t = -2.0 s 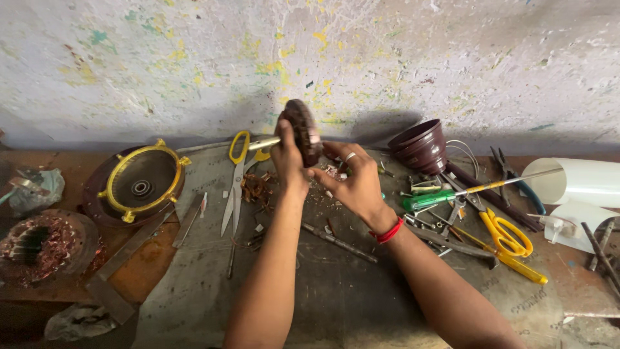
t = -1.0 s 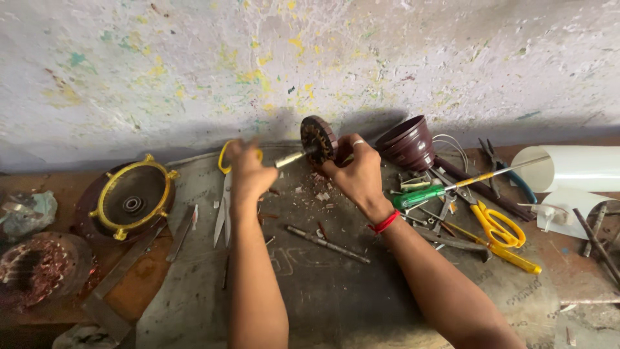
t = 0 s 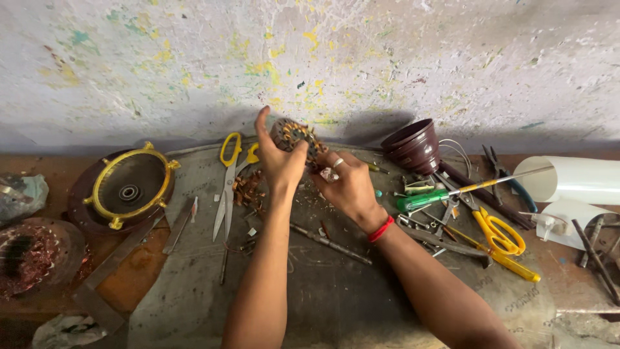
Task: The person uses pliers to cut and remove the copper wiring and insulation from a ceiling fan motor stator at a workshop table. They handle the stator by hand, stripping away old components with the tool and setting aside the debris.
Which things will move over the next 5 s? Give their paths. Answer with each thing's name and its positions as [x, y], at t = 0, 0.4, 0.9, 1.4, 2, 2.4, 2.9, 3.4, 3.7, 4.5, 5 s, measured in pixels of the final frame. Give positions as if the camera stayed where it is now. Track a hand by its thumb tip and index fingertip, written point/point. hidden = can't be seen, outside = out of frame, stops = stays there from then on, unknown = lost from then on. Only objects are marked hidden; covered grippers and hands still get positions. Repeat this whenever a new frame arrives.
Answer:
ceiling fan stator with copper coils and shaft: [298, 142] [293, 144] [295, 144] [295, 144] [295, 144] [299, 143] [297, 143] [292, 146] [271, 144] stops
green-handled cutting pliers: [371, 168] [371, 168] [371, 168] [371, 168] [347, 165] [349, 164] [358, 150] [330, 171] [318, 190] [309, 208] [309, 205]
left hand: [300, 144]/[265, 105] [292, 143]/[273, 114] [260, 139]/[260, 136] [271, 157]/[266, 154] [265, 135]/[267, 134] [298, 131]/[282, 114] [288, 125]/[278, 112] [277, 144]/[269, 116] [244, 146]/[244, 116] [239, 146]/[240, 117] [244, 147]/[245, 118]
right hand: [314, 176]/[318, 160] [326, 175]/[316, 167] [331, 166]/[327, 160] [332, 167]/[327, 162] [348, 162]/[361, 154] [343, 174]/[356, 154] [358, 139]/[360, 146] [328, 166]/[324, 166] [333, 208]/[307, 178] [333, 228]/[303, 190] [329, 223]/[304, 188]

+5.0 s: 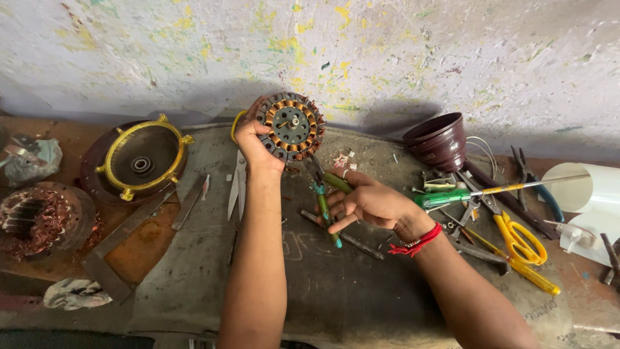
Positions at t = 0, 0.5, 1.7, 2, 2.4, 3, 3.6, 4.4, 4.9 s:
ceiling fan stator with copper coils and shaft: [290, 126] [289, 123] [295, 126] [282, 121] [282, 123] [282, 123] [289, 124] [276, 117] [283, 119]
green-handled cutting pliers: [327, 191] [328, 194] [325, 199] [324, 199] [317, 192] [324, 195] [326, 193] [310, 197] [312, 196]
left hand: [263, 126]/[266, 95] [259, 127]/[266, 95] [266, 134]/[273, 92] [245, 134]/[253, 88] [252, 132]/[254, 94] [253, 132]/[254, 94] [256, 131]/[265, 96] [247, 136]/[254, 106] [255, 136]/[266, 109]
right hand: [346, 212]/[322, 173] [342, 212]/[318, 171] [336, 212]/[320, 173] [338, 219]/[298, 177] [337, 217]/[305, 173] [345, 215]/[318, 175] [343, 213]/[318, 173] [330, 214]/[288, 177] [328, 213]/[292, 173]

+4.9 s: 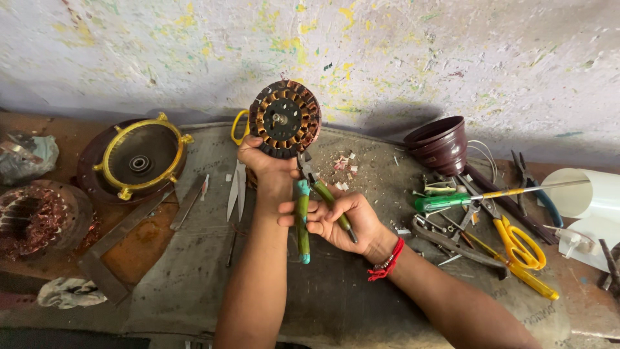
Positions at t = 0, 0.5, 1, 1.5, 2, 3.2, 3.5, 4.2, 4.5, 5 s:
ceiling fan stator with copper coils and shaft: [285, 119] [286, 119] [286, 118] [290, 119] [306, 122] [300, 122] [305, 120] [322, 124] [311, 124] [288, 122]
green-handled cutting pliers: [314, 198] [314, 198] [314, 199] [317, 197] [326, 201] [329, 197] [331, 194] [332, 196] [333, 198] [324, 188]
left hand: [257, 136]/[267, 108] [257, 134]/[269, 108] [258, 135]/[270, 107] [260, 135]/[270, 109] [278, 135]/[288, 115] [290, 112]/[279, 103] [292, 111]/[290, 101] [319, 121]/[304, 116] [301, 118]/[282, 110] [274, 116]/[273, 107]
right hand: [331, 215]/[294, 174] [332, 216]/[295, 177] [332, 216]/[293, 176] [333, 212]/[297, 175] [331, 213]/[311, 181] [342, 212]/[310, 180] [343, 209]/[310, 175] [319, 212]/[320, 199] [326, 201]/[318, 182] [339, 208]/[310, 176]

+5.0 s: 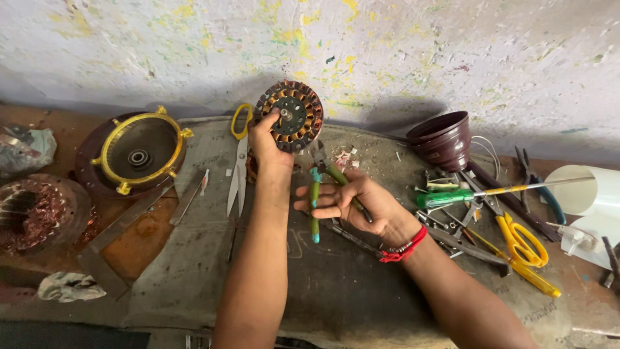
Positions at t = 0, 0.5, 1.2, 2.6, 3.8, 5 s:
ceiling fan stator with copper coils and shaft: [290, 116] [292, 117] [297, 115] [300, 113] [310, 118] [297, 116]
green-handled cutting pliers: [325, 184] [326, 182] [333, 183] [331, 186] [337, 191] [338, 161]
left hand: [276, 110]/[275, 101] [278, 110]/[279, 102] [283, 106]/[284, 100] [289, 104]/[275, 98] [300, 106]/[280, 103] [283, 106]/[269, 107]
right hand: [341, 205]/[312, 171] [342, 202]/[311, 171] [345, 194]/[313, 166] [340, 203]/[311, 163] [328, 204]/[323, 195] [344, 183]/[337, 155]

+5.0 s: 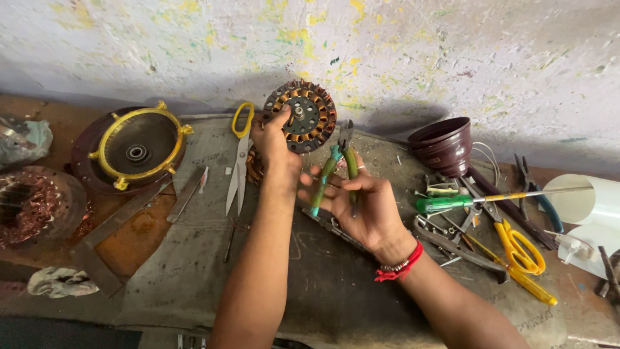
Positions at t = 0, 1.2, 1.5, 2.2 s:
green-handled cutting pliers: [341, 163] [326, 179] [353, 155] [360, 166]
right hand: [347, 186]/[340, 157] [322, 194]/[314, 180] [356, 191]/[344, 161] [372, 187]/[353, 156]

